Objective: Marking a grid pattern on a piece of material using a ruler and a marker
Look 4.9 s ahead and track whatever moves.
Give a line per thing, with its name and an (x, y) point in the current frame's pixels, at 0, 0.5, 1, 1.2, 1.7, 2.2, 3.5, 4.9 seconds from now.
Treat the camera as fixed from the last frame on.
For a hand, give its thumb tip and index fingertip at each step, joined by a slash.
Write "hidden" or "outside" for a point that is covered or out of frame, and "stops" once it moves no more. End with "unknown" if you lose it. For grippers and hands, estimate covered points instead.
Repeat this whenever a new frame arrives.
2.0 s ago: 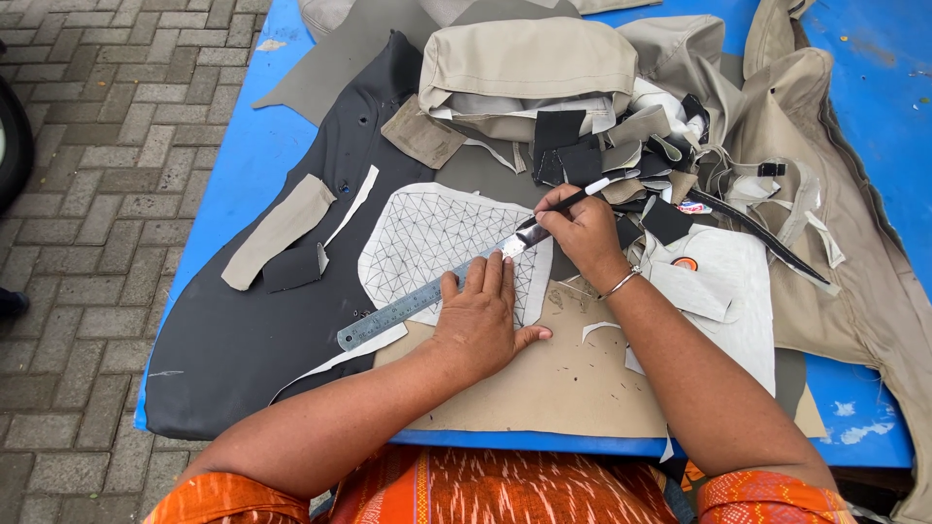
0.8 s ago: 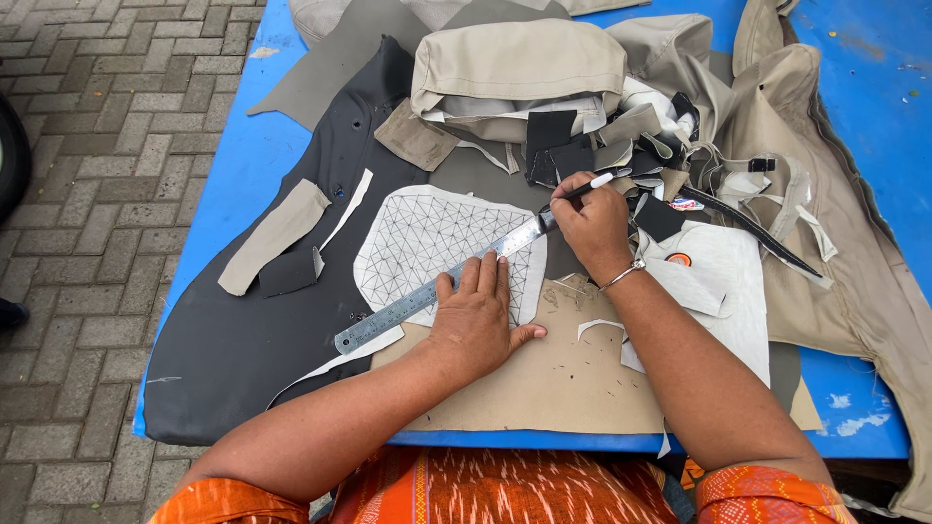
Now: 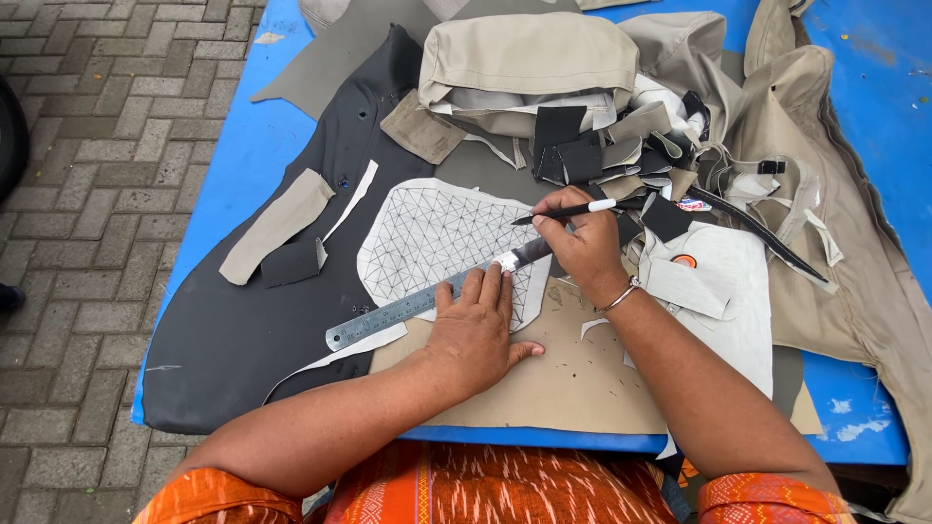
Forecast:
steel ruler: (437, 295) (425, 284) (437, 273) (448, 274) (436, 263) (451, 224) (466, 205) (493, 309)
black marker with white end: (565, 213) (531, 230) (533, 230) (520, 249) (503, 263) (514, 218) (537, 227) (549, 233)
white piece with grid pattern: (451, 253) (451, 253) (451, 253) (451, 253) (451, 253) (449, 257) (451, 291) (461, 290)
left hand: (547, 350)/(506, 279) (542, 347)/(501, 274) (530, 345)/(504, 277) (475, 300)/(445, 255) (408, 283)/(396, 242) (506, 338)/(502, 293) (383, 253)/(405, 226) (482, 294)/(448, 234)
right hand: (535, 215)/(534, 214) (505, 232)/(502, 223) (509, 229)/(502, 220) (500, 243)/(484, 239) (495, 276)/(480, 255) (501, 229)/(491, 209) (516, 230)/(512, 209) (534, 242)/(539, 208)

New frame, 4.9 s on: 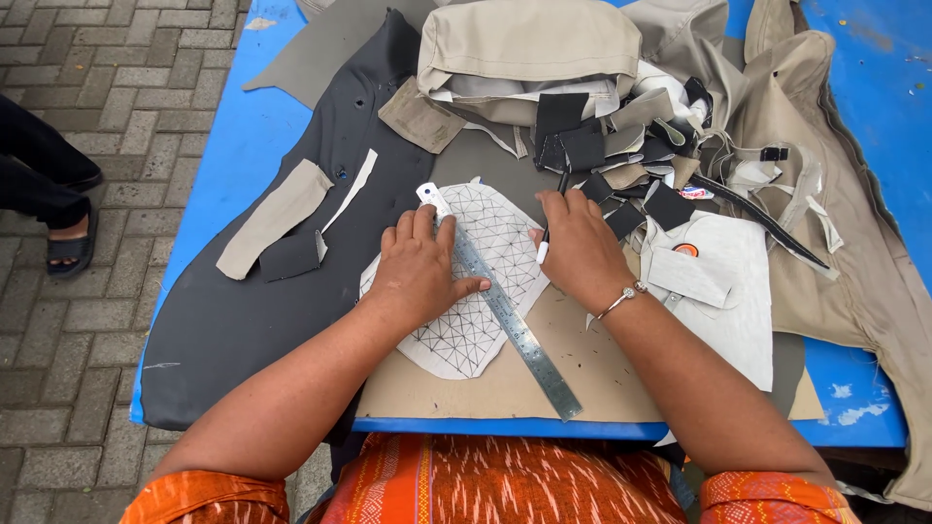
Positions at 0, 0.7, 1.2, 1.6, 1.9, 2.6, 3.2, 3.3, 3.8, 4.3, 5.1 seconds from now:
steel ruler: (497, 298) (495, 297) (495, 298) (513, 294) (515, 295) (525, 291) (525, 289) (525, 290) (528, 290) (535, 287) (536, 289)
black marker with white end: (552, 221) (536, 226) (536, 228) (532, 207) (557, 199) (546, 214) (539, 221) (539, 223) (564, 211) (554, 214) (571, 215)
white piece with grid pattern: (463, 279) (469, 301) (470, 303) (481, 278) stops
left hand: (485, 283)/(449, 223) (475, 277)/(451, 229) (476, 279)/(452, 232) (490, 276)/(473, 229) (497, 274)/(485, 225) (503, 271)/(492, 224) stops
right hand: (536, 230)/(541, 196) (523, 247)/(518, 215) (523, 253)/(519, 216) (511, 202)/(505, 179) (536, 188)/(520, 177) (515, 216)/(512, 211) (511, 218)/(508, 214) (511, 219)/(509, 217) (533, 214)/(527, 215) (525, 214)/(523, 214) (541, 220)/(536, 224)

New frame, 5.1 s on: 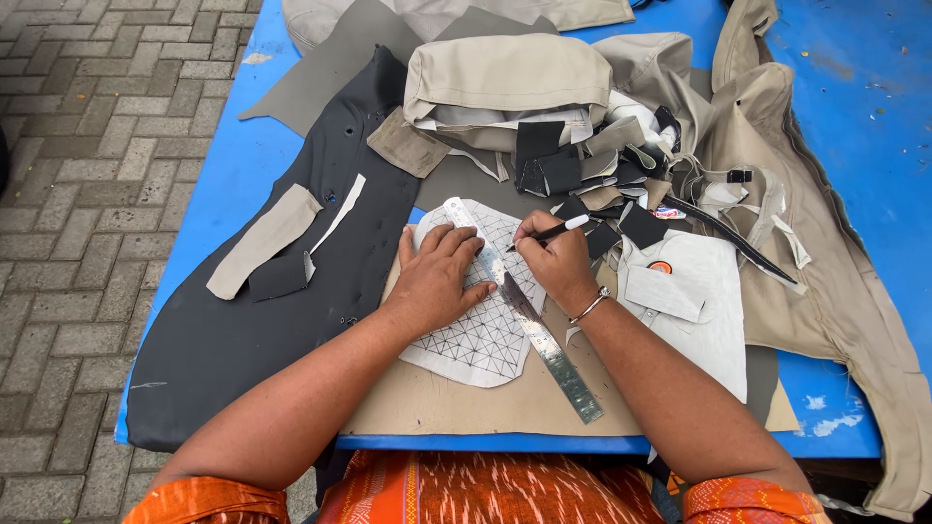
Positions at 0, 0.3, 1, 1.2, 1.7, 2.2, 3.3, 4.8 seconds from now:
steel ruler: (518, 304) (508, 307) (508, 309) (508, 310) (507, 308) (506, 308) (472, 308) (512, 322)
black marker with white end: (549, 233) (533, 241) (523, 247) (528, 248) (527, 249) (531, 245) (531, 239) (574, 212)
left hand: (491, 286)/(481, 242) (487, 283)/(470, 255) (492, 285)/(477, 253) (492, 286)/(476, 253) (492, 285)/(475, 251) (491, 286)/(475, 250) (458, 287)/(447, 247) (495, 294)/(488, 262)
right hand: (521, 238)/(516, 241) (506, 246)/(502, 247) (497, 249)/(498, 248) (501, 251)/(501, 251) (505, 258)/(508, 264) (511, 263)/(513, 269) (505, 239)/(502, 231) (542, 224)/(537, 213)

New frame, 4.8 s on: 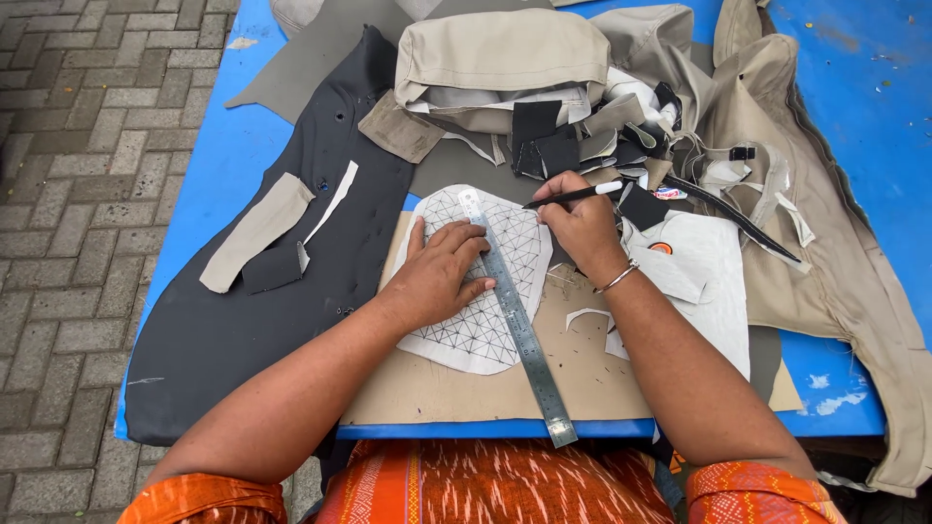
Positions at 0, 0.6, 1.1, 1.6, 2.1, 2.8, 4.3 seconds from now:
steel ruler: (513, 309) (537, 296) (546, 288) (552, 286) (559, 282) (558, 281) (546, 287)
left hand: (494, 280)/(486, 248) (525, 271)/(518, 225) (532, 264)/(521, 223) (536, 263)/(523, 222) (543, 260)/(522, 228) (546, 256)/(519, 230) (532, 261)/(515, 231)

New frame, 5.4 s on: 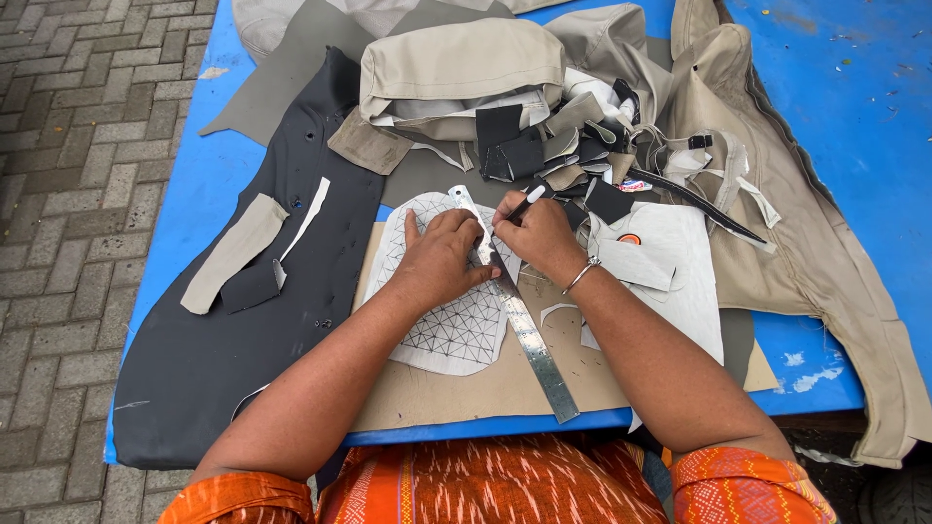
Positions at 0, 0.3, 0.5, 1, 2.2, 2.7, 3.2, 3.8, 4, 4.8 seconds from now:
steel ruler: (510, 297) (511, 297) (511, 298) (499, 305) (486, 301) (527, 282) (524, 242) (537, 236) (531, 241) (539, 243)
black marker with white end: (521, 208) (519, 213) (516, 212) (518, 210) (531, 181) (505, 248) (523, 232) (561, 204) (555, 206) (481, 203)
white piece with grid pattern: (440, 285) (440, 285) (440, 285) (442, 285) (443, 285) (441, 283) (450, 284) (452, 247) (457, 254) (468, 241)
left hand: (496, 272)/(479, 240) (496, 272)/(480, 241) (495, 273)/(479, 239) (484, 281)/(473, 247) (466, 234)/(441, 201) (401, 214)/(398, 192) (407, 220)/(407, 191) (396, 197)/(399, 171) (398, 200)/(405, 173) (402, 211)/(412, 188)
right hand: (499, 226)/(496, 224) (500, 226)/(496, 225) (499, 230)/(500, 232) (493, 229)/(495, 233) (509, 171)/(501, 166) (501, 263)/(492, 220) (525, 242)/(506, 198) (546, 216)/(536, 166) (536, 220)/(527, 171) (451, 202)/(442, 196)

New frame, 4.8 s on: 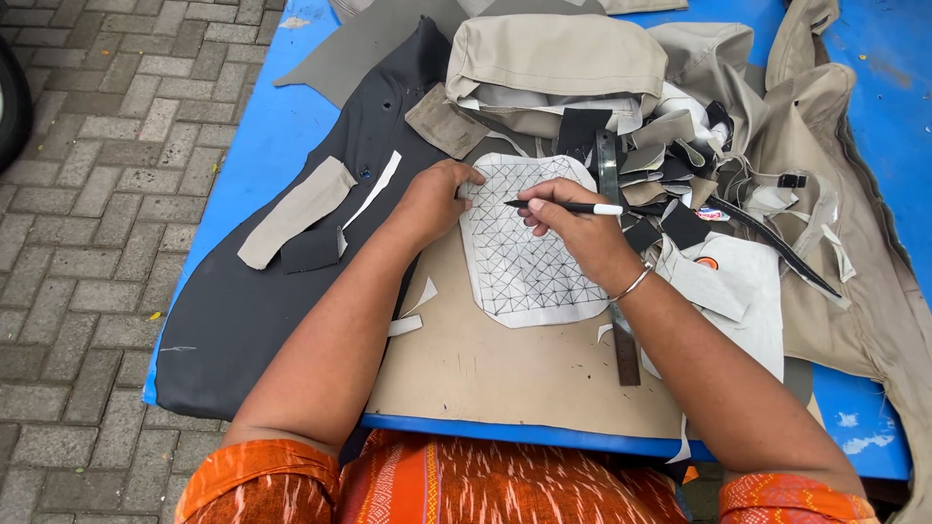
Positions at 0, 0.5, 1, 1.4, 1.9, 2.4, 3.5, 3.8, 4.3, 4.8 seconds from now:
steel ruler: (617, 259) (614, 255) (539, 241) (512, 255) (506, 260) (505, 260) (505, 264) (499, 274) stops
black marker with white end: (564, 207) (587, 236) (552, 230) (506, 223) (525, 201) (514, 202) (527, 203) (517, 212) (511, 214) (527, 208)
left hand: (467, 199)/(481, 178) (466, 196)/(480, 176) (477, 159)/(476, 132) (473, 192)/(463, 164) (477, 236)/(462, 210) (480, 233)/(462, 212) (477, 237)/(460, 214) (473, 246)/(458, 217) stops
right hand: (533, 201)/(523, 193) (584, 224)/(604, 180) (529, 242)/(528, 200) (481, 233)/(480, 202) (493, 202)/(489, 192) (484, 207)/(479, 197) (496, 210)/(492, 209) (488, 217)/(484, 212) (483, 217)/(479, 212) (498, 218)/(493, 220)

